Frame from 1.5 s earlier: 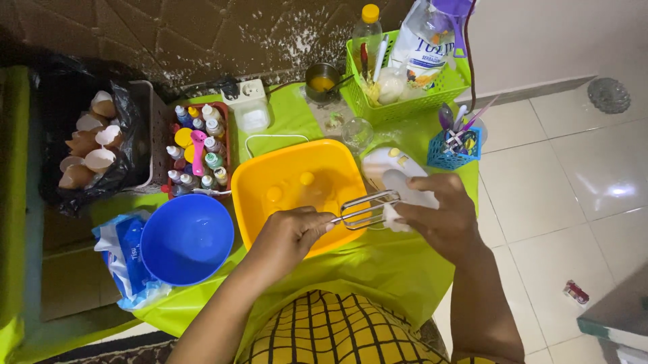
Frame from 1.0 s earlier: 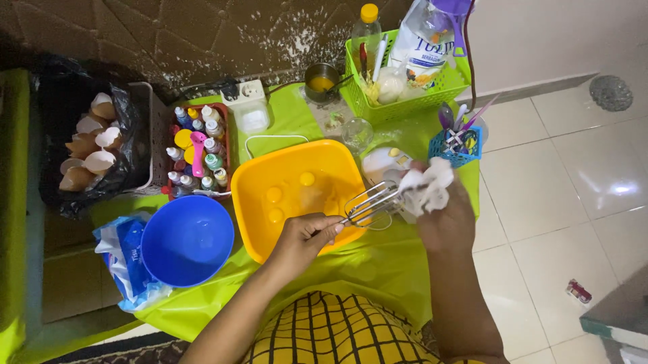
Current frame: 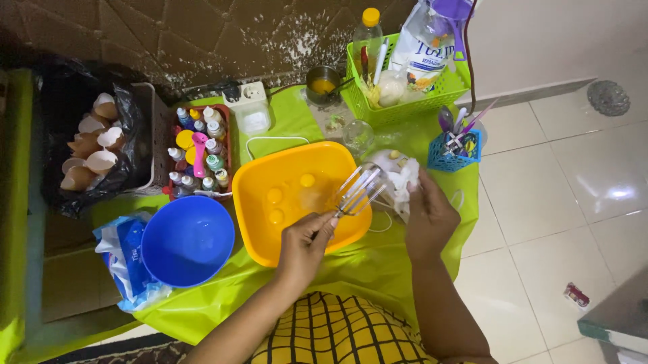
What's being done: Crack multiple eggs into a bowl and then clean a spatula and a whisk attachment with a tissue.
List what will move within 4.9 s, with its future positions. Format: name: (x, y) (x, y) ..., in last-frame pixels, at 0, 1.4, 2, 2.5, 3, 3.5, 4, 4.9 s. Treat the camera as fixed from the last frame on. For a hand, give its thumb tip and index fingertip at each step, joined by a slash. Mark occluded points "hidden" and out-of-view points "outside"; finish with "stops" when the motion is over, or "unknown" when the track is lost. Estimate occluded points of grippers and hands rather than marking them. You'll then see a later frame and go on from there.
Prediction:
metal whisk attachment: (357, 192) (345, 197) (351, 205) (341, 193) (339, 197) (340, 201) stops
crumpled white tissue: (403, 187) (345, 217) (360, 185) (342, 214) (355, 214) (373, 182) (351, 180) (327, 212)
left hand: (335, 224)/(341, 218) (328, 225)/(320, 217) (332, 229)/(331, 229) (326, 225)/(322, 224) (325, 223)/(322, 227) (322, 226)/(318, 230) (326, 233)/(324, 236) (324, 227)/(319, 227)
right hand: (411, 187)/(415, 172) (347, 215)/(350, 217) (367, 180)/(356, 178) (341, 209)/(334, 206) (356, 201)/(350, 207) (384, 183)/(377, 173) (372, 184)/(361, 174) (336, 221)/(333, 207)

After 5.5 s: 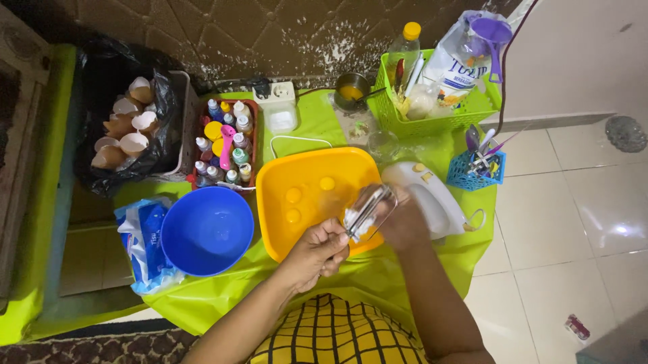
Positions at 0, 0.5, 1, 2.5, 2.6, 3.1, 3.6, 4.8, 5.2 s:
metal whisk attachment: (364, 214) (362, 211) (361, 210) (360, 216) (360, 215) (352, 207) (361, 210) (347, 197) (352, 191)
crumpled white tissue: (358, 219) (361, 224) (361, 216) (365, 205) (358, 211) (395, 195) (384, 192) (343, 210) (348, 225)
left hand: (345, 234)/(341, 234) (345, 235)/(342, 235) (341, 236)/(337, 237) (342, 239)/(338, 241) (342, 240)/(338, 243) (335, 235)/(332, 237) (345, 238)/(342, 240) (331, 222)/(329, 224) (335, 223)/(336, 216)
right hand: (364, 213)/(361, 207) (358, 241)/(359, 223) (362, 228)/(364, 217) (372, 214)/(367, 203) (366, 217)/(359, 209) (398, 210)/(400, 191) (373, 206)/(383, 196) (350, 223)/(347, 220) (355, 217)/(349, 213)

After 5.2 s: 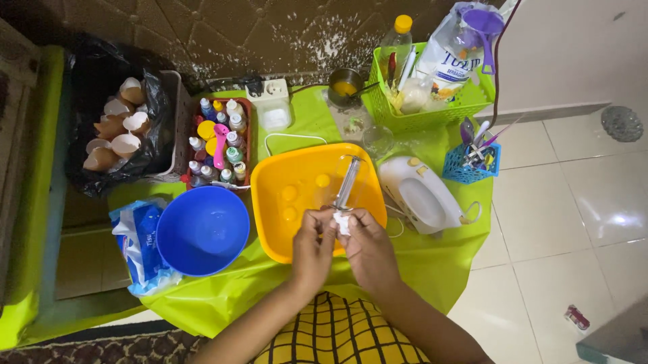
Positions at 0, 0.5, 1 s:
metal whisk attachment: (345, 188) (361, 201) (309, 210)
left hand: (330, 221)/(330, 214) (341, 237)/(347, 216) (337, 231)/(325, 201)
right hand: (349, 214)/(343, 210) (348, 218)/(357, 196) (329, 234)/(338, 194)

